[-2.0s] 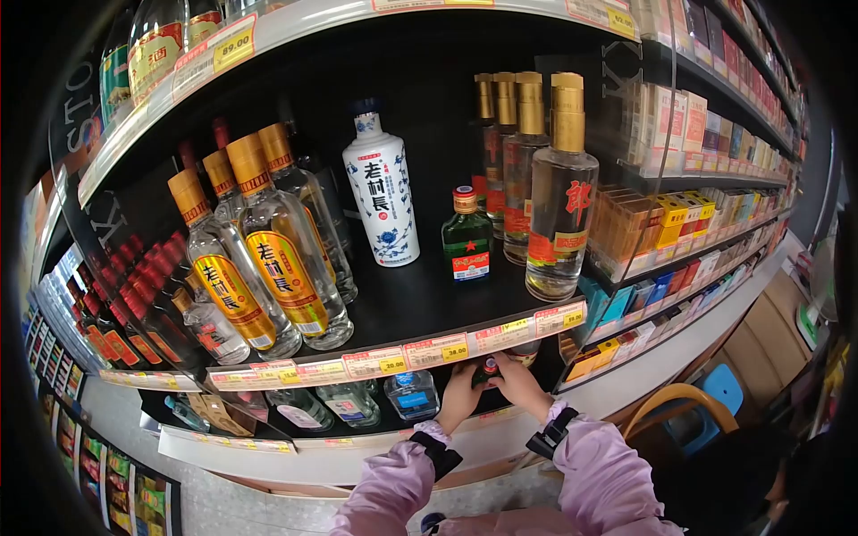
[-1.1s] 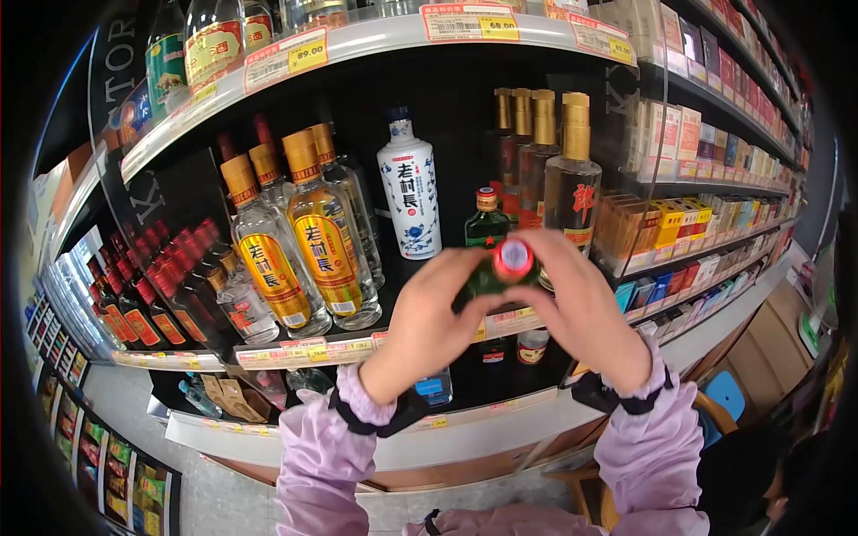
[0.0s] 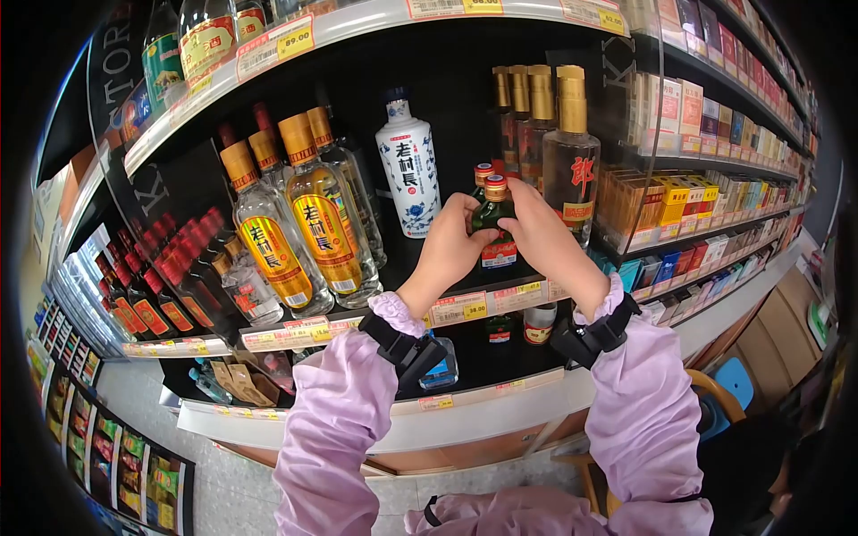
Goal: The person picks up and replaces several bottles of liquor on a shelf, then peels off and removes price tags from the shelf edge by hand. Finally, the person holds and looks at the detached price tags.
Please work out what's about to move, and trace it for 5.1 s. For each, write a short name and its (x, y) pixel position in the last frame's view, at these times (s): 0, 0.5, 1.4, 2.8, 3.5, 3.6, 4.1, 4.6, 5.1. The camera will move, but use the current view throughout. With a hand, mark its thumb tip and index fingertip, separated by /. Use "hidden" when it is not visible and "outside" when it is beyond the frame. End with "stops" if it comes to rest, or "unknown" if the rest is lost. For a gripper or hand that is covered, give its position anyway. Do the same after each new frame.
small green liquor bottle with red cap: (495, 226) (494, 222) (489, 213) (482, 201) stops
small green liquor bottle with red cap: (499, 330) (499, 330) (499, 330) hidden (503, 360) (506, 365) (518, 255) (497, 237) (498, 230)
left hand: (494, 236)/(476, 209) (489, 230)/(471, 203) (482, 221)/(463, 195) (494, 336)/(498, 327) (497, 367)/(491, 348) (499, 375)/(491, 353) (494, 281)/(489, 240) (489, 251)/(475, 217) (488, 243)/(470, 215)
right hand: (505, 219)/(508, 182) (507, 216)/(506, 182) (504, 207)/(502, 181) (507, 333)/(504, 326) (513, 363)/(510, 342) (521, 370)/(513, 347) (539, 278)/(545, 233) (511, 243)/(515, 212) (511, 237)/(517, 209)

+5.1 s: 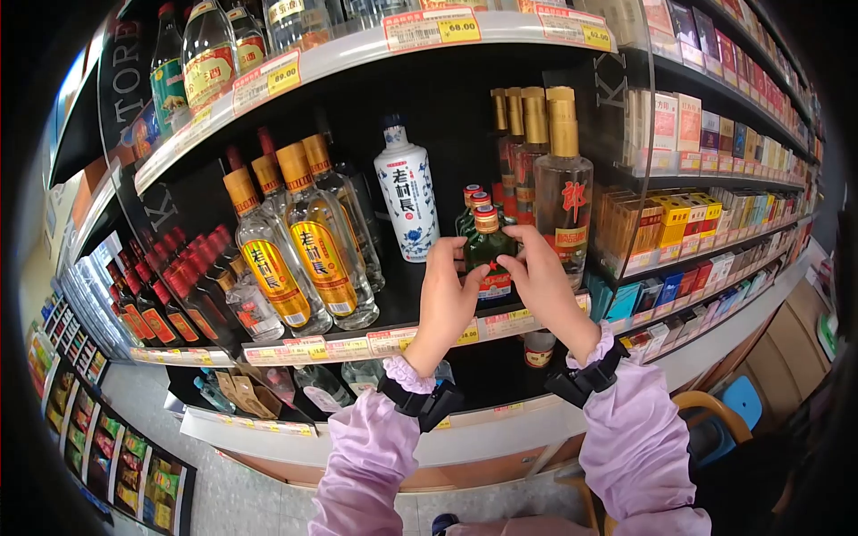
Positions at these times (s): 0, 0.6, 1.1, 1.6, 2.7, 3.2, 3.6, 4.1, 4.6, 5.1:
red and yellow 15.80 price tag: (304, 350) (304, 350) (304, 350) (304, 350) (304, 350) (305, 349) (309, 348) (308, 364) (334, 384) (361, 378)
left hand: (480, 269)/(462, 242) (468, 284)/(447, 246) (437, 363)/(438, 354) (423, 401)/(422, 392) (301, 382)/(297, 372) (284, 344)/(277, 336) (286, 345)/(280, 338) (285, 366)/(275, 359) (318, 389)/(312, 378) (343, 382)/(338, 372)
right hand: (502, 263)/(509, 235) (523, 299)/(524, 263) (485, 368)/(486, 354) (474, 391)/(471, 380) (357, 400)/(357, 385) (310, 343)/(316, 334) (315, 341)/(320, 337) (317, 369)/(313, 358) (340, 387)/(332, 372) (394, 331)/(398, 323)

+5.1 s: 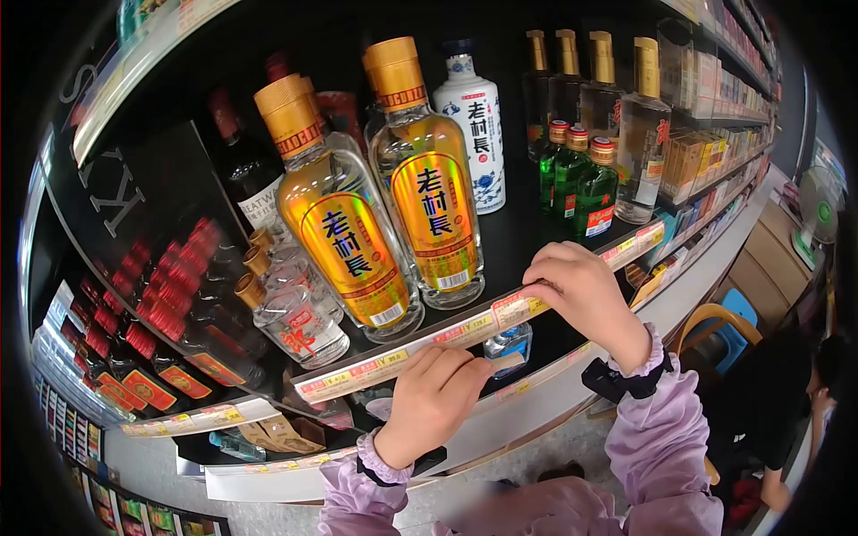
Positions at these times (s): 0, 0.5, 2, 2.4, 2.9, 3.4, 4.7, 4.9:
red and yellow 15.80 price tag: (501, 363) (519, 352) (531, 328) (528, 336) (533, 338) (555, 322) (620, 295) (625, 293)
left hand: (485, 377)/(485, 365) (503, 366)/(506, 357) (520, 340)/(521, 330) (517, 348)/(519, 337) (520, 350)/(522, 337) (543, 335)/(547, 324) (618, 303)/(624, 291) (623, 302)/(628, 290)
right hand: (530, 291)/(534, 280) (529, 293)/(536, 285) (528, 291)/(530, 281) (526, 293)/(532, 285) (542, 287)/(537, 278) (613, 252)/(607, 241) (652, 250)/(656, 227) (660, 244)/(664, 225)

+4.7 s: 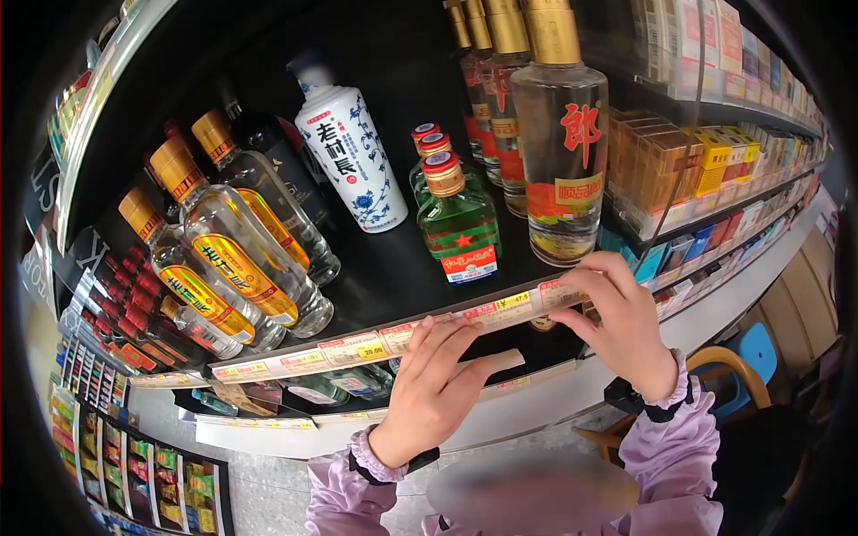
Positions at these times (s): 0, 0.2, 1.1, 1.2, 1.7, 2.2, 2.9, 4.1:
red and yellow 15.80 price tag: (500, 362) (512, 360) (492, 357) (493, 356) (503, 352) (507, 351) hidden (461, 398)
red and yellow 47.0 price tag: (505, 308) (505, 308) (505, 308) (505, 308) (505, 308) (487, 318) (488, 319) (451, 384)
left hand: (479, 376)/(482, 366) (489, 375)/(492, 366) (471, 372)/(473, 366) (471, 371)/(471, 367) (482, 366)/(481, 360) (484, 366)/(483, 360) (489, 363)/(484, 358) (453, 404)/(443, 385)
right hand: (561, 314)/(569, 284) (582, 305)/(589, 280) (521, 328)/(520, 298) (528, 324)/(522, 300) (531, 321)/(526, 306) (526, 320)/(520, 306) (512, 313)/(520, 309) (495, 394)/(481, 386)

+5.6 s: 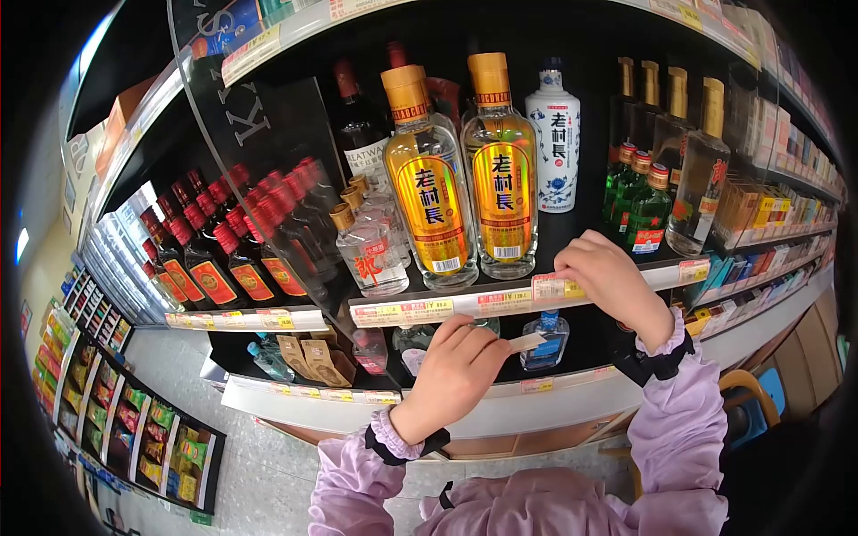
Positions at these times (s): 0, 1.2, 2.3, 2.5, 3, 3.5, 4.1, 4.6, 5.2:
red and yellow 15.80 price tag: (524, 343) (476, 389) (510, 389) (529, 390) (556, 391) (588, 389) (601, 394) stops
red and yellow 30.00 price tag: (559, 287) (487, 388) (509, 395) (527, 396) (552, 396) (584, 395) (597, 400) stops
red and yellow 47.0 price tag: (524, 343) (476, 389) (510, 386) (530, 388) (557, 389) (590, 386) (602, 392) stops
left hand: (503, 358)/(506, 348) (461, 404)/(462, 392) (499, 398)/(502, 382) (517, 398)/(519, 388) (549, 393)/(547, 387) (578, 390)/(581, 385) (589, 395)/(593, 391) stops
right hand: (567, 277)/(567, 271) (468, 404)/(475, 382) (510, 390)/(511, 383) (529, 394)/(533, 384) (604, 380)/(606, 372) (616, 380)/(613, 364) stops

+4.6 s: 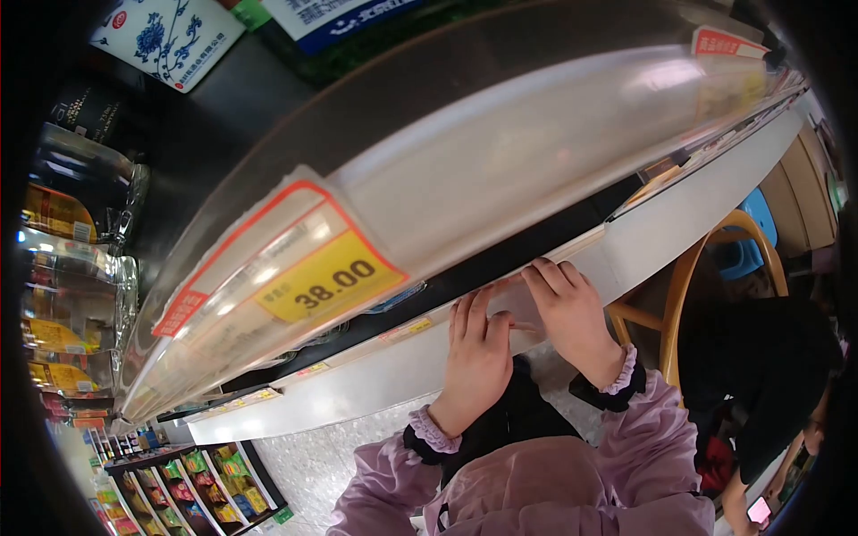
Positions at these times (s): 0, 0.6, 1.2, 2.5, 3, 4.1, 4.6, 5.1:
red and yellow 15.80 price tag: (523, 327) (519, 327) (508, 327) (415, 393) (395, 390) (377, 388) (332, 407) (313, 409)
red and yellow 30.00 price tag: (523, 327) (519, 327) (508, 327) (415, 393) (395, 390) (377, 388) (332, 407) (313, 409)
red and yellow 47.0 price tag: (523, 327) (519, 327) (508, 327) (415, 393) (395, 390) (377, 388) (332, 407) (313, 409)
small red and yellow price tag: (509, 283) (507, 284) (504, 285) (425, 376) (405, 379) (388, 375) (347, 395) (327, 401)
small red and yellow price tag: (405, 330) (405, 330) (405, 330) (405, 330) (404, 330) (365, 358) (338, 398) (319, 406)
left hand: (501, 330)/(508, 321) (498, 331)/(503, 322) (489, 342)/(498, 327) (402, 403)/(398, 402) (388, 393)/(383, 385) (367, 393)/(361, 391) (327, 410)/(323, 408) (306, 414)/(303, 412)
right hand: (539, 300)/(532, 269) (537, 294)/(531, 275) (535, 290)/(532, 275) (433, 387)/(418, 383) (419, 319)/(418, 319) (397, 361)/(385, 354) (343, 404)/(341, 401) (321, 405)/(315, 399)

